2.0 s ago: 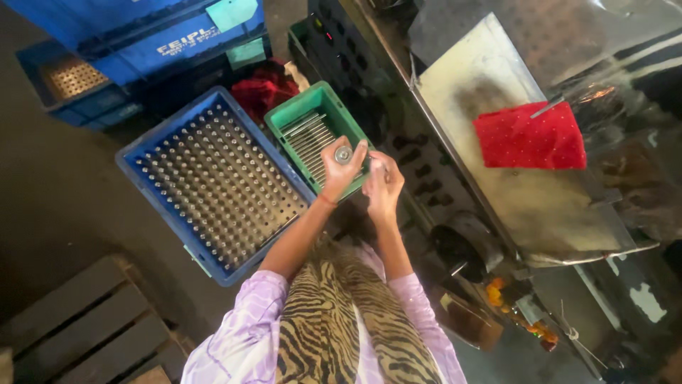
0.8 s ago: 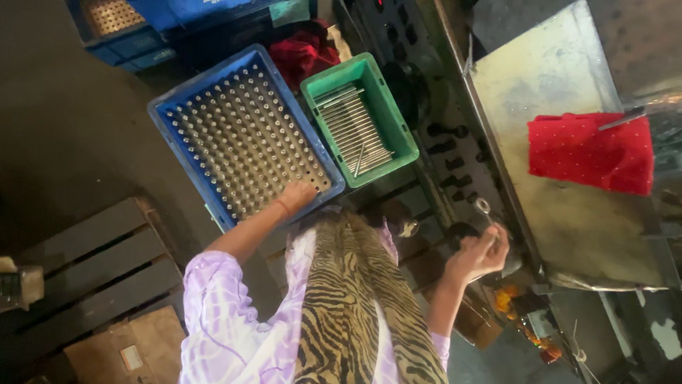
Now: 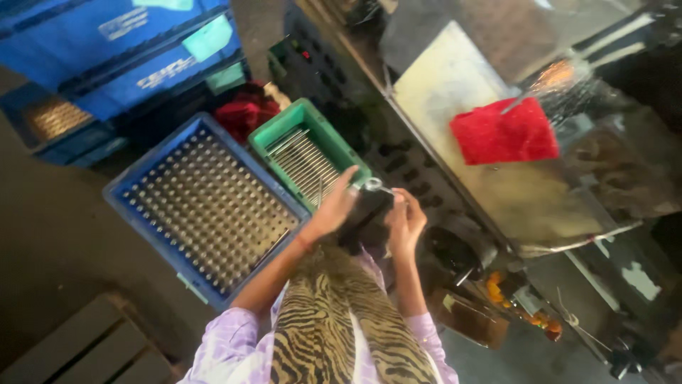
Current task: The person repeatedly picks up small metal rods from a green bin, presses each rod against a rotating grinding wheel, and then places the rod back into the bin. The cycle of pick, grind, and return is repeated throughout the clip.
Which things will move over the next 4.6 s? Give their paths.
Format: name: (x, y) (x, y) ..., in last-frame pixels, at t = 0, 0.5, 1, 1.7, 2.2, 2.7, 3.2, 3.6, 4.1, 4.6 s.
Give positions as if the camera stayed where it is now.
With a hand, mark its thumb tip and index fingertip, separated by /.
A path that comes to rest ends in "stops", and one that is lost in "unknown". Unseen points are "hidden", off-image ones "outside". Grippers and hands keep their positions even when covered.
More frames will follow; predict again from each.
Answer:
metal ring clamp (driving dog): (373, 185) (397, 204) (428, 184) (486, 191) (569, 193) (525, 81) (530, 74) (534, 68) (540, 60) (504, 61)
metal ring clamp (driving dog): hidden hidden hidden hidden hidden hidden hidden (496, 63) (521, 61) (488, 69)
thin steel rod: (353, 188) (395, 205) (400, 200) (478, 191) (564, 191) (530, 113) (521, 111) (521, 105) (548, 84) (529, 81)
thin steel rod: hidden hidden hidden hidden hidden hidden hidden (507, 84) (529, 92) (502, 88)
small metal tightening key: (397, 196) (407, 209) (436, 209) (482, 221) (547, 228) hidden hidden hidden hidden hidden
long steel tailstock lever: hidden outside outside outside outside (663, 279) (656, 271) (655, 273) (676, 265) outside
left hand: (349, 196)/(354, 173) (397, 215)/(401, 196) (431, 194)/(430, 191) (483, 209)/(475, 199) (550, 212)/(545, 203) (534, 84)/(522, 76) (523, 78)/(517, 70) (520, 79)/(511, 67) (544, 82)/(534, 63) (523, 80)/(503, 60)
right hand: (400, 197)/(396, 192) (418, 207)/(409, 215) (439, 209)/(440, 212) (479, 219)/(486, 221) (543, 229)/(545, 222) (676, 292)/(676, 315) (665, 309)/(642, 325) (653, 315)/(631, 327) (670, 316)/(643, 327) (670, 316)/(647, 329)

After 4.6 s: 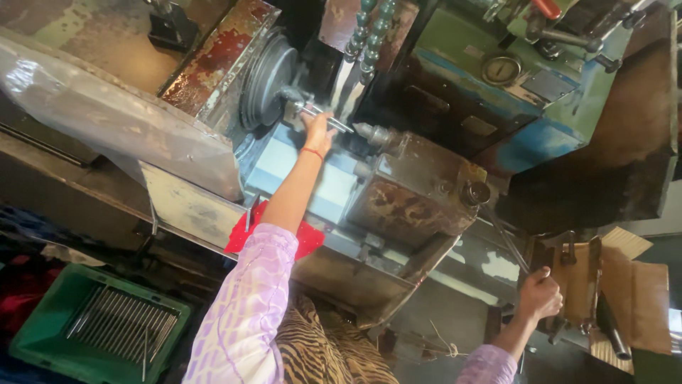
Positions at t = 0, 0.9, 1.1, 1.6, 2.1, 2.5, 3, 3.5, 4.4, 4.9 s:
metal ring clamp (driving dog): (298, 106) (292, 92) (292, 92) hidden hidden hidden hidden hidden hidden hidden
metal ring clamp (driving dog): (300, 109) (314, 72) (326, 119) (220, 234) (181, 271) (176, 268) (168, 283) (178, 299) (260, 262) (328, 308)
thin steel rod: (323, 121) (338, 99) (326, 143) (190, 253) (160, 297) (152, 295) (164, 289) (167, 309) (191, 304) (203, 292)
small metal tightening key: hidden hidden hidden hidden (383, 178) (383, 157) (210, 282) (213, 281) (290, 275) (349, 322)
long steel tailstock lever: (508, 243) (511, 260) stops
left hand: (334, 109)/(311, 94) (342, 79)/(332, 77) (340, 134)/(339, 137) (234, 234)/(217, 234) (197, 268)/(178, 267) (192, 267)/(173, 263) (189, 266)/(186, 288) (188, 283)/(177, 299) (216, 301)/(221, 295) (214, 294)/(215, 292)
right hand: (548, 261)/(540, 278) (472, 341)/(456, 335) (426, 336)/(413, 328) (407, 308)/(403, 305) (370, 178)/(378, 177) (370, 155)/(379, 155) (212, 274)/(211, 285) (210, 270)/(211, 282) (278, 276)/(284, 267) (341, 320)/(344, 313)

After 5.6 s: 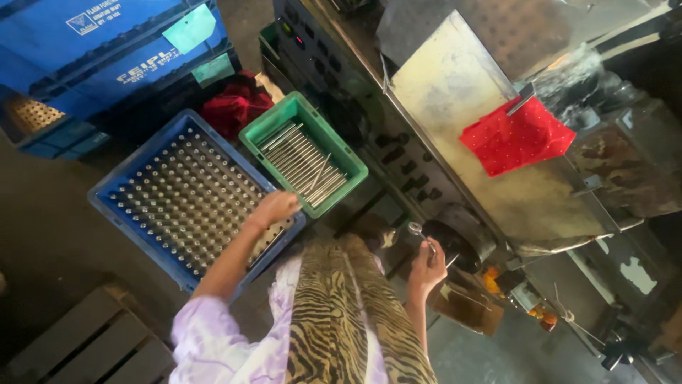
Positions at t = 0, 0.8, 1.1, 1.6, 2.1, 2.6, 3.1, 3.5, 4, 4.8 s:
metal ring clamp (driving dog): (415, 228) (393, 211) (394, 211) (402, 197) (386, 200) (412, 183) (413, 212) (433, 193) (449, 174) (450, 197)
thin steel rod: hidden hidden hidden hidden (301, 201) (384, 202) (408, 212) (428, 196) (423, 194) (446, 198)
small metal tightening key: (430, 247) (409, 229) (409, 228) (418, 218) (404, 219) (431, 207) (424, 218) (445, 204) (463, 200) (460, 225)
left hand: (301, 207)/(294, 206) (288, 224)/(287, 226) (279, 237)/(277, 238) (285, 224)/(285, 220) (297, 212)/(302, 204) (393, 187)/(401, 176) (416, 222)/(423, 204) (444, 211)/(446, 191) (462, 182)/(457, 183) (472, 214)/(465, 205)
right hand: (424, 243)/(428, 238) (403, 225)/(405, 220) (403, 224)/(405, 220) (411, 215)/(413, 209) (398, 215)/(401, 209) (426, 204)/(429, 197) (435, 218)/(419, 221) (460, 208)/(443, 218) (472, 206)/(465, 208) (458, 226)/(462, 224)

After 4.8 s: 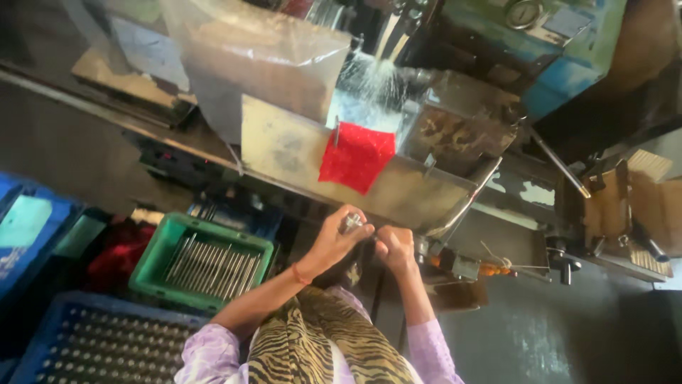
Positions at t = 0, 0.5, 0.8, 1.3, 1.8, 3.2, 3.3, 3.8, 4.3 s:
metal ring clamp (driving dog): hidden hidden (338, 71) (335, 79) (356, 71) (331, 80) stops
metal ring clamp (driving dog): (352, 222) (422, 155) (354, 88) (356, 79) (357, 70) (322, 70) stops
thin steel rod: (345, 227) (417, 173) (369, 113) (361, 108) (379, 85) (361, 82) stops
long steel tailstock lever: (559, 163) (559, 163) (542, 175) (536, 184) (542, 182) (546, 180) (547, 180) (545, 181) (553, 183)
left hand: (371, 228)/(364, 223) (426, 147)/(426, 147) (376, 78)/(365, 77) (358, 77)/(350, 75) (374, 81)/(363, 74) (361, 73)/(338, 68) (360, 72)/(337, 68) stops
right hand: (375, 241)/(381, 235) (454, 192)/(460, 190) (562, 188)/(568, 202) (563, 208)/(559, 224) (575, 203)/(567, 219) (559, 227)/(564, 230) (557, 228)/(567, 228) (550, 224)/(558, 233) (551, 228)/(563, 229)

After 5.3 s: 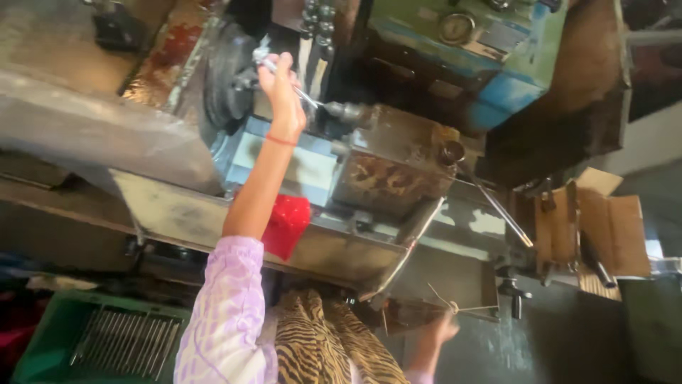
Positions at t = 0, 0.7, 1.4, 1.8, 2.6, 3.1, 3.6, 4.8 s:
metal ring clamp (driving dog): (262, 54) (195, 256) (151, 305) (131, 311) (264, 266) (241, 287) (180, 306) (189, 293)
thin steel rod: (290, 83) (171, 276) (152, 306) (133, 311) hidden hidden hidden hidden
thin steel rod: hidden hidden hidden hidden hidden (165, 363) (177, 326) (180, 347)
small metal tightening key: hidden hidden (192, 285) (171, 294) (293, 274) (272, 288) (215, 293) (228, 282)
left hand: (285, 57)/(275, 60) (211, 248)/(194, 254) (168, 286)/(170, 304) (142, 284)/(152, 303) (186, 355)/(185, 355) (165, 360)/(161, 360) (185, 315)/(175, 296) (195, 299)/(196, 301)
right hand: (461, 296)/(452, 298) (381, 283)/(376, 281) (194, 277)/(197, 289) (166, 290)/(164, 284) (284, 273)/(288, 268) (260, 291)/(265, 281) (213, 296)/(213, 289) (231, 284)/(239, 278)

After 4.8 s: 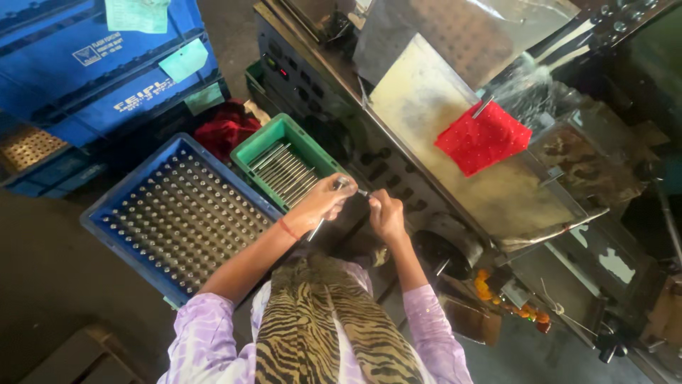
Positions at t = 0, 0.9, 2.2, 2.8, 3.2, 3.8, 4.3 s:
metal ring clamp (driving dog): (343, 183) (356, 200) (381, 196) (427, 163) (492, 98) (472, 88) (469, 89)
thin steel rod: (324, 215) (348, 207) (375, 201) (422, 164) (492, 129) (470, 124) (469, 124)
small metal tightening key: (367, 195) (381, 219) (402, 220) hidden hidden hidden hidden
long steel tailstock lever: (670, 226) (670, 226) (670, 226) (670, 226) (638, 261) (621, 260) (622, 262)
left hand: (355, 188)/(351, 190) (374, 212)/(368, 201) (396, 204)/(392, 201) (437, 175)/(433, 166) (516, 98)/(506, 100) (491, 87)/(483, 87) (487, 87)/(480, 84)
right hand: (371, 197)/(373, 197) (378, 222)/(383, 214) (402, 233)/(402, 234) (537, 223)/(537, 219) (678, 275)/(669, 293) (647, 295)/(631, 306) (651, 296)/(630, 311)

